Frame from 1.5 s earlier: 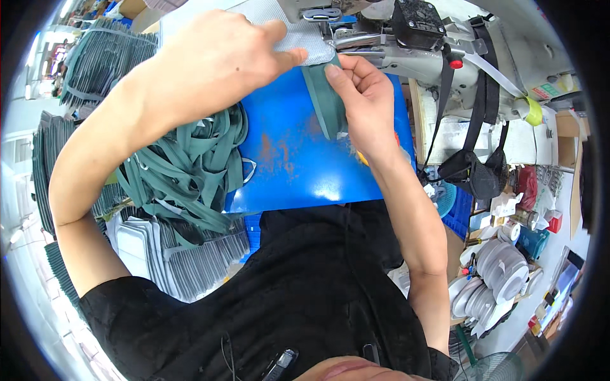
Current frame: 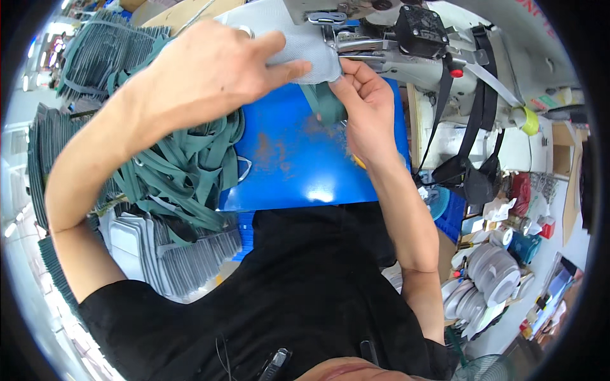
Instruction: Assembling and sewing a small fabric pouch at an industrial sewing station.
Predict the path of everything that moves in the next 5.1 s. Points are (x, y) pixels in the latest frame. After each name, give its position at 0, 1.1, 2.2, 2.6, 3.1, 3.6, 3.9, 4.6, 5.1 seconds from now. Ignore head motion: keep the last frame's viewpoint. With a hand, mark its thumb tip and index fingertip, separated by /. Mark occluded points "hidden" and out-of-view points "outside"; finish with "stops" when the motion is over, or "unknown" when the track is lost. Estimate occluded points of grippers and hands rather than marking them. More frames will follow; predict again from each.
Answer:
gray mesh-pocket pouch half with green back and zipper band: (291, 48) (308, 120) (287, 62) (305, 44) (228, 49) (308, 158) (311, 93) (291, 80) (270, 89)
left hand: (249, 74)/(311, 58) (330, 204)/(321, 133) (250, 111)/(315, 94) (256, 55)/(309, 43) (289, 87)/(321, 53) (332, 91)/(325, 64) (312, 153)/(314, 111) (265, 106)/(264, 73) (293, 153)/(328, 134)
right hand: (329, 77)/(324, 63) (329, 102)/(328, 78) (331, 107)/(327, 80) (329, 70)/(322, 61) (329, 70)/(324, 62) (334, 90)/(332, 72) (349, 157)/(345, 130) (335, 96)/(345, 72) (338, 132)/(332, 117)

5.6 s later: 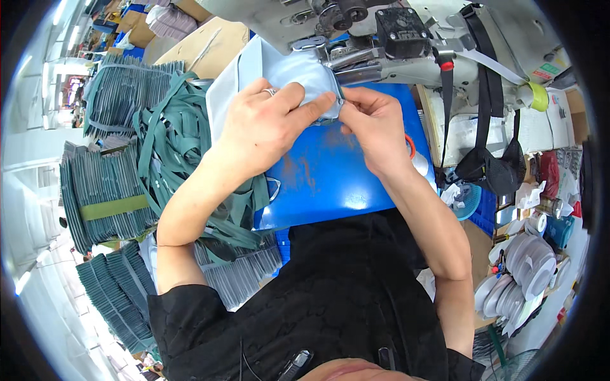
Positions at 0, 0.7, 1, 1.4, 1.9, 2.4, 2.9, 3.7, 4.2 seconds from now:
gray mesh-pocket pouch half with green back and zipper band: (272, 74) (292, 67) (291, 81) (272, 154) (317, 169) (332, 151) (314, 162) (291, 132) (286, 136)
left hand: (300, 120)/(327, 98) (276, 97)/(311, 74) (274, 88)/(312, 73) (293, 92)/(314, 67) (322, 97)/(318, 85) (321, 89)/(315, 72) (323, 102)/(336, 79) (238, 138)/(223, 108) (233, 131)/(225, 102)
right hand: (333, 108)/(327, 95) (315, 83)/(319, 74) (328, 93)/(327, 84) (329, 82)/(328, 79) (334, 82)/(329, 79) (339, 116)/(337, 92) (344, 99)/(329, 86) (438, 60)/(410, 63) (350, 134)/(344, 123)

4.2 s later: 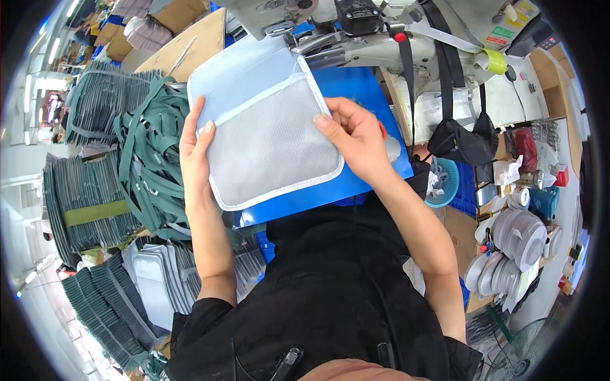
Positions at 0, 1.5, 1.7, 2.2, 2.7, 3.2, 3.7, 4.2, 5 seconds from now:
gray mesh-pocket pouch half with green back and zipper band: (262, 124) (237, 66) (214, 98) (216, 124) (220, 124) (306, 157) (310, 159) (319, 177) (315, 174)
scissors with red and yellow handles: (380, 130) (380, 130) (380, 130) (353, 138) (302, 140) (356, 132) (346, 138) stops
left hand: (213, 123)/(204, 99) (195, 88)/(194, 75) (185, 129)/(176, 118) (189, 157)/(181, 146) (201, 163)/(186, 149) (317, 210)/(323, 184) (271, 215)/(271, 210) (257, 199)/(258, 196) (310, 174)/(290, 144)

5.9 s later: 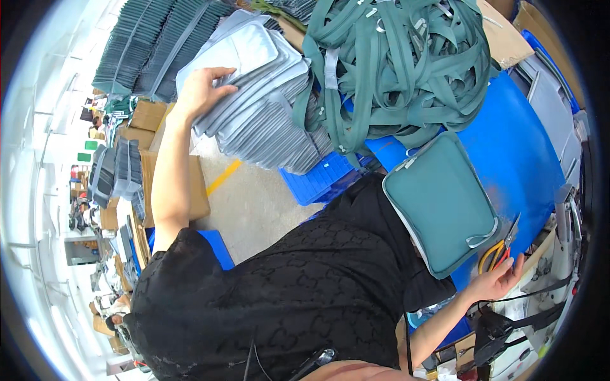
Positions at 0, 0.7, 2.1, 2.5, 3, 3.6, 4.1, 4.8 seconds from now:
gray mesh-pocket pouch half with green back and zipper band: (441, 203) (441, 203) (476, 214) (484, 214) (525, 194) hidden hidden hidden
plain gray-lined fabric panel: (229, 59) (391, 237) (459, 244) (473, 240) (522, 224) (519, 180) (528, 173) (560, 183)
left hand: (234, 87)/(232, 73) (410, 160)/(396, 166) (458, 193)/(459, 182) (478, 193)/(475, 175) (547, 155)/(547, 150) (558, 146)/(562, 141) unknown
right hand: (512, 259)/(521, 255) (456, 250)/(461, 227) (485, 271)/(494, 279) (492, 271)/(503, 284) (520, 251)/(518, 248) (543, 221)/(535, 217) (556, 215)/(550, 207) (563, 202)/(556, 195)

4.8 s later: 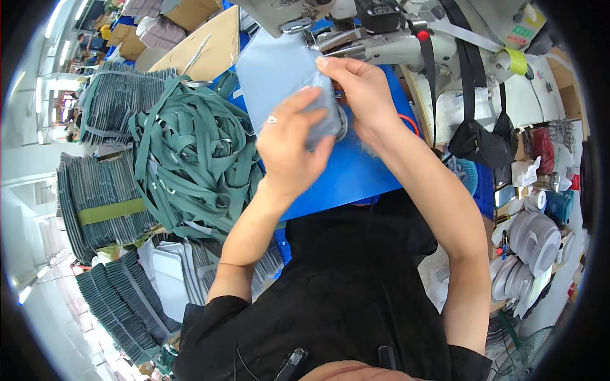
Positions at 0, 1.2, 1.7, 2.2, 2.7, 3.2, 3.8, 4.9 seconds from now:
gray mesh-pocket pouch half with green back and zipper band: hidden (303, 84) (283, 98) (293, 90) (294, 75) (296, 118) (323, 126) (347, 112)
plain gray-lined fabric panel: (284, 81) (279, 69) (260, 57) (263, 68) (243, 55) (286, 56) (270, 56) (285, 90)
left hand: (329, 128)/(320, 113) (314, 115)/(315, 98) (252, 53)/(270, 56) (286, 116)/(283, 114) (314, 118)/(319, 109) (251, 66)/(296, 55) (280, 94)/(304, 61) (328, 128)/(338, 103)
right hand: (317, 62)/(316, 67) (314, 55)/(313, 59) (316, 61)/(316, 62) (319, 57)/(318, 64) (315, 75)/(321, 78) (320, 83)/(317, 67) (325, 79)/(322, 64) (342, 117)/(336, 109)

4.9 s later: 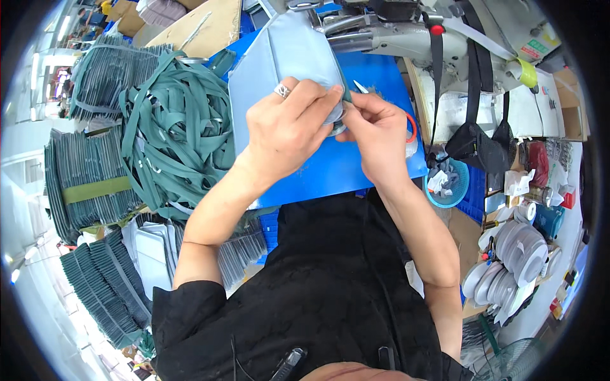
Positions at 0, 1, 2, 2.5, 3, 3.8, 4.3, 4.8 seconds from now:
gray mesh-pocket pouch half with green back and zipper band: (345, 100) (295, 68) (257, 107) (321, 156) (351, 97) (346, 124) (314, 73) (271, 87)
plain gray-lined fabric panel: (281, 71) (258, 68) (289, 27) (254, 75) (295, 110) (271, 80) (250, 29) (253, 33)
left hand: (323, 115)/(337, 90) (290, 103)/(307, 79) (244, 57)/(277, 39) (307, 83)/(315, 45) (342, 108)/(329, 68) (324, 126)/(333, 119) (301, 63)/(318, 48) (235, 68)/(296, 37)
right hand: (340, 104)/(334, 96) (311, 52)/(318, 46) (319, 57)/(317, 49) (327, 57)/(323, 46) (363, 145)/(358, 118) (340, 113)/(333, 97) (318, 48)/(316, 47) (307, 54)/(313, 47)

